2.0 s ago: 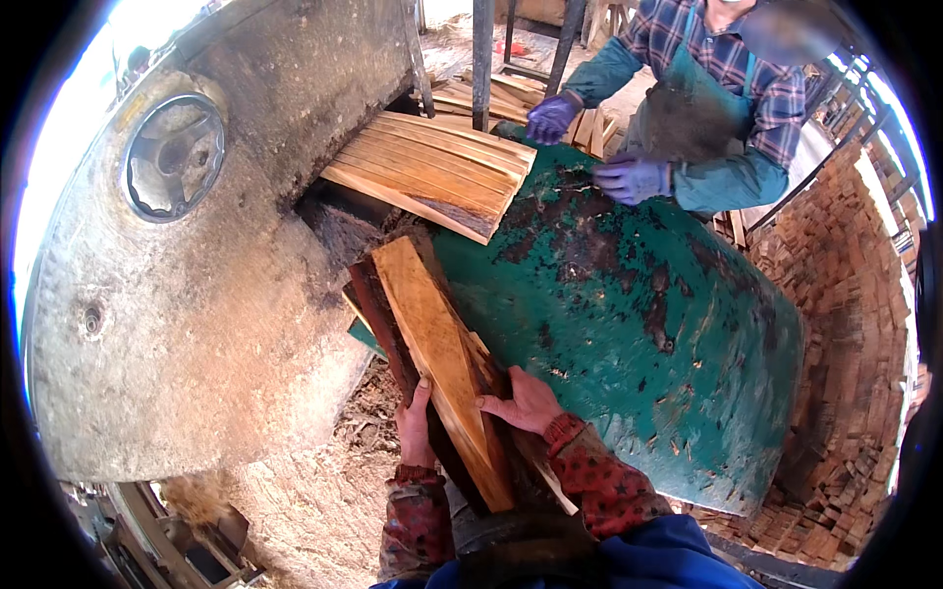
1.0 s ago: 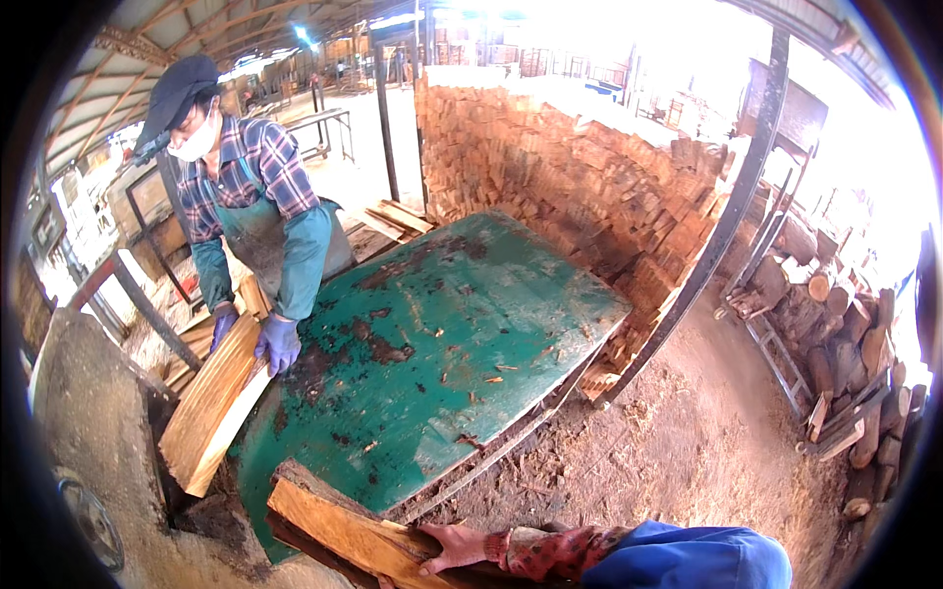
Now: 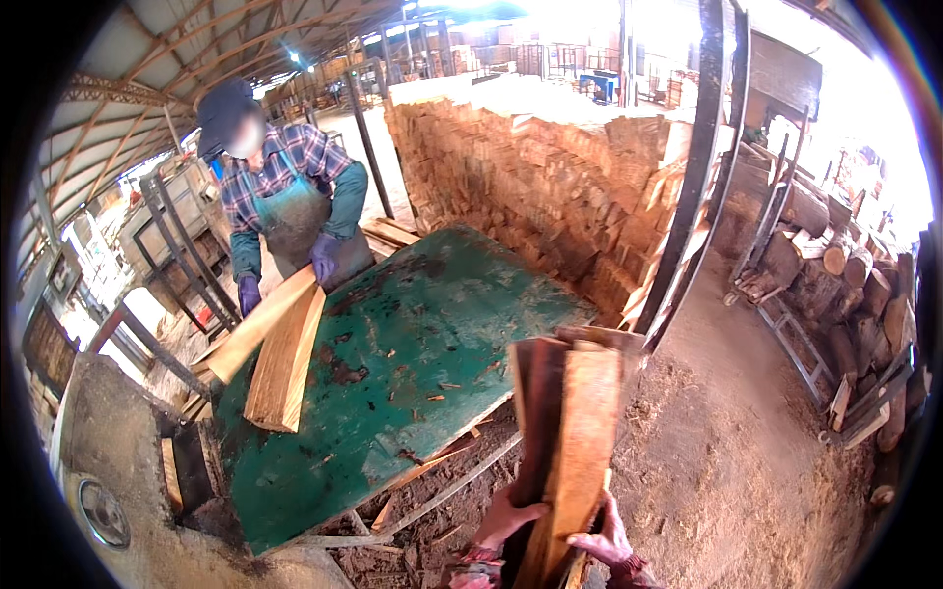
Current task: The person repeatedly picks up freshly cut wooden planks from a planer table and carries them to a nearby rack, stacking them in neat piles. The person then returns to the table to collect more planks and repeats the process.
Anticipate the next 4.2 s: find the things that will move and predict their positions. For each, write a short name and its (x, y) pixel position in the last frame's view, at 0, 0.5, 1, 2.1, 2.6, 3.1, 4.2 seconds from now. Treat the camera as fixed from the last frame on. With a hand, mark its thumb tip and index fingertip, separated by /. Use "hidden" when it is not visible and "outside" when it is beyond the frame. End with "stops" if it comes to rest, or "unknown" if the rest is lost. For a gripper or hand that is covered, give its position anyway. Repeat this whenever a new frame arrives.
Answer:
bundle of wooden planks and bark offcuts: (567, 449) (667, 458) (744, 409) (778, 326) (777, 297) (800, 285) (846, 305)
left hand: (546, 507)/(536, 487) (637, 496)/(631, 477) (723, 451)/(714, 434) (766, 346)/(762, 344) (773, 305)/(766, 307) (793, 291)/(788, 295) (842, 306)/(839, 311)
right hand: (563, 543)/(594, 486) (650, 526)/(671, 492) (732, 476)/(741, 453) (783, 354)/(790, 351) (785, 319)/(787, 322) (806, 295)/(809, 305) (849, 310)/(851, 324)

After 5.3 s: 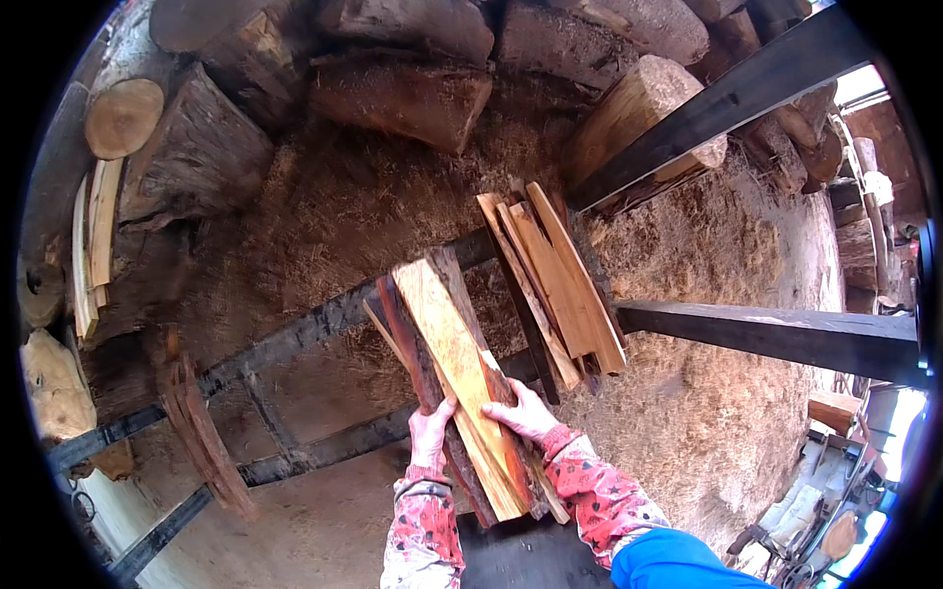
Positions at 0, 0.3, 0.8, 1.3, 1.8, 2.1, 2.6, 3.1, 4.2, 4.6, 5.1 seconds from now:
bundle of wooden planks and bark offcuts: (457, 383) (460, 329) (459, 303) (457, 304) (459, 308) (459, 307) (461, 317) stops
left hand: (453, 399)/(449, 392) (454, 348)/(444, 345) (444, 358)/(425, 354) (419, 314)/(404, 300) (440, 347)/(424, 342) (445, 339)/(430, 329) (426, 349)/(415, 337) (427, 352)/(412, 341) (389, 512)/(381, 500) (384, 576)/(380, 573) outside
right hand: (482, 409)/(500, 379) (490, 364)/(519, 328) (502, 377)/(509, 340) (505, 384)/(512, 346) (512, 380)/(516, 347) (510, 379)/(516, 345) (541, 413)/(551, 398) (543, 415)/(548, 417) (514, 492)/(524, 477) (479, 509)/(486, 492) (479, 460)/(489, 455)

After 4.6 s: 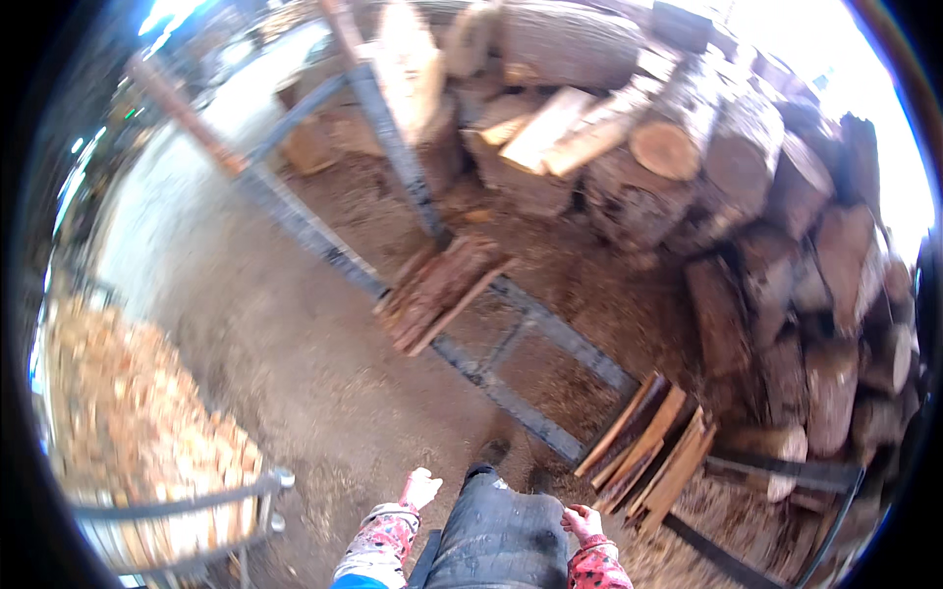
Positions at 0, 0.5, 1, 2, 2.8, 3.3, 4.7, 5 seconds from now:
left hand: (441, 481)/(431, 475) (468, 587)/outside outside outside outside outside outside outside
right hand: (564, 510)/(566, 507) (609, 490)/(609, 493) (532, 508)/(539, 496) (309, 515)/(313, 512) (273, 561)/(276, 557) (247, 579)/(249, 574) outside outside

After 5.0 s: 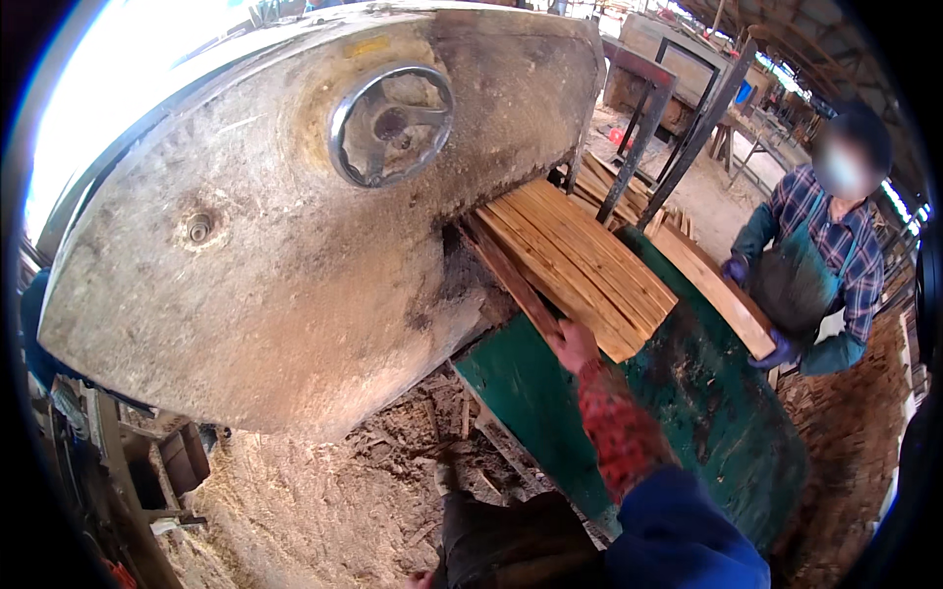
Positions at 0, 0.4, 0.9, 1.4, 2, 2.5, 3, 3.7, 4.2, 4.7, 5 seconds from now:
long bark-backed plank: (513, 283) (536, 355) (518, 371) (512, 371) (510, 367) (512, 366) (516, 383) stops
narrow dark bark strip: hidden hidden hidden hidden (475, 247) (493, 258) (509, 334) (524, 382) stops
left hand: (428, 558)/(430, 562) (424, 451)/(421, 441) (529, 392)/(520, 390) (525, 394)/(517, 394) (530, 397)/(517, 399) (531, 394)/(519, 401) (524, 392)/(513, 397) (523, 385)/(507, 389) (520, 386)/(503, 385) stops
right hand: (552, 339)/(562, 335) (587, 466)/(593, 447) (561, 499)/(569, 468) (537, 389)/(539, 373) (472, 257)/(475, 239) (507, 276)/(512, 273) (557, 418)/(553, 417) (574, 474)/(571, 462) (563, 477)/(576, 449) (548, 482)/(564, 447) (549, 481)/(563, 448)

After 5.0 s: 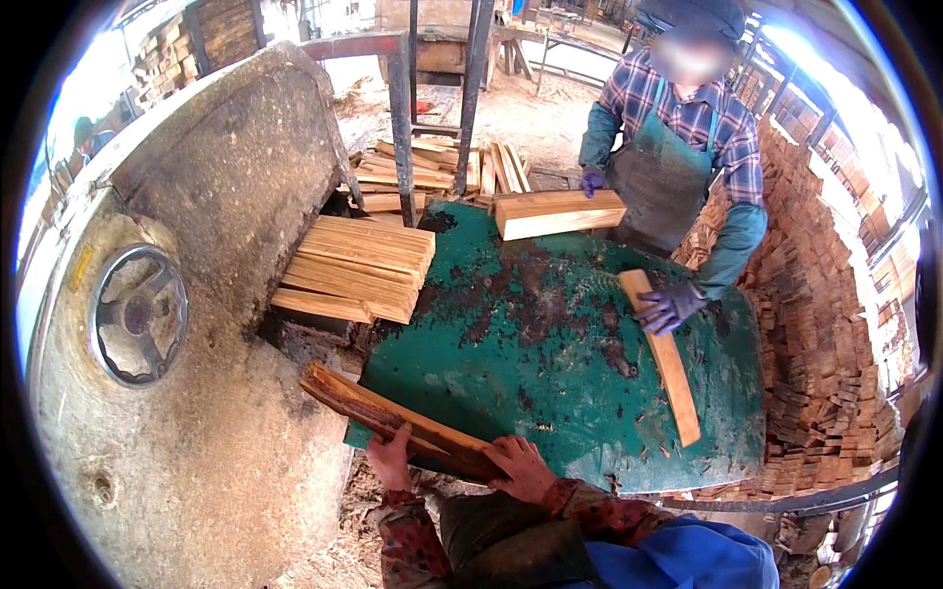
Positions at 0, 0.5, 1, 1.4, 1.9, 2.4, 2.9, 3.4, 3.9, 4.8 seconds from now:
long bark-backed plank: (404, 433) (404, 429) (401, 431) (401, 431) (403, 428) (398, 429) (395, 425) (384, 421) (394, 426) (401, 427)
narrow dark bark strip: (410, 420) (409, 417) (405, 418) (405, 418) (405, 415) (401, 416) (399, 413) (387, 410) (399, 415) (409, 415)
right hand: (496, 483)/(486, 450) (496, 483)/(488, 448) (497, 484)/(489, 447) (498, 483)/(490, 448) (500, 481)/(492, 447) (484, 480)/(475, 449) (459, 472)/(450, 441) (454, 467)/(446, 439) (450, 462)/(442, 439) (487, 465)/(483, 442)

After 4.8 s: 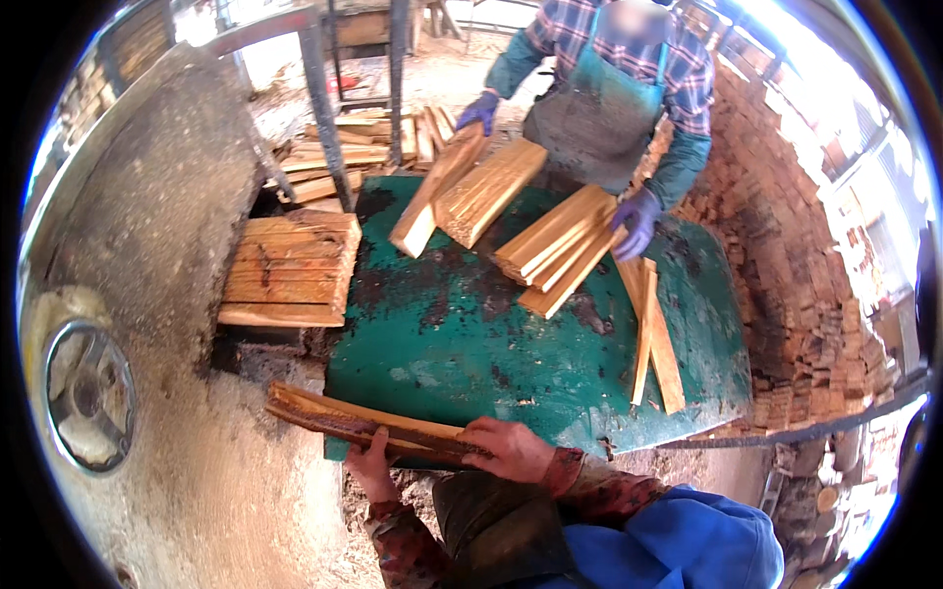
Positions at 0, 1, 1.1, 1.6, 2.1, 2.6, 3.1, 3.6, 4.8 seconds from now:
long bark-backed plank: (376, 433) (392, 439) (388, 443) (384, 441) (395, 450) stops
narrow dark bark strip: (380, 418) (397, 426) (394, 430) hidden hidden hidden hidden hidden hidden
thin pale wooden slat: (644, 331) (659, 305) (612, 301) (379, 421) (398, 434) (396, 433) (402, 431) (406, 432) (413, 431)
wide wood slab with bark side: (438, 188) (438, 188) (438, 188) (438, 188) (438, 188) (425, 208) (441, 212) (477, 226) (602, 387)
right hand: (472, 457)/(463, 435) (636, 367)/(654, 343) (611, 387)/(627, 351) (445, 454)/(423, 420) (439, 421)/(434, 389) (457, 289)/(478, 251) (483, 288)/(498, 254) (513, 299)/(529, 265) (607, 454)/(605, 465)

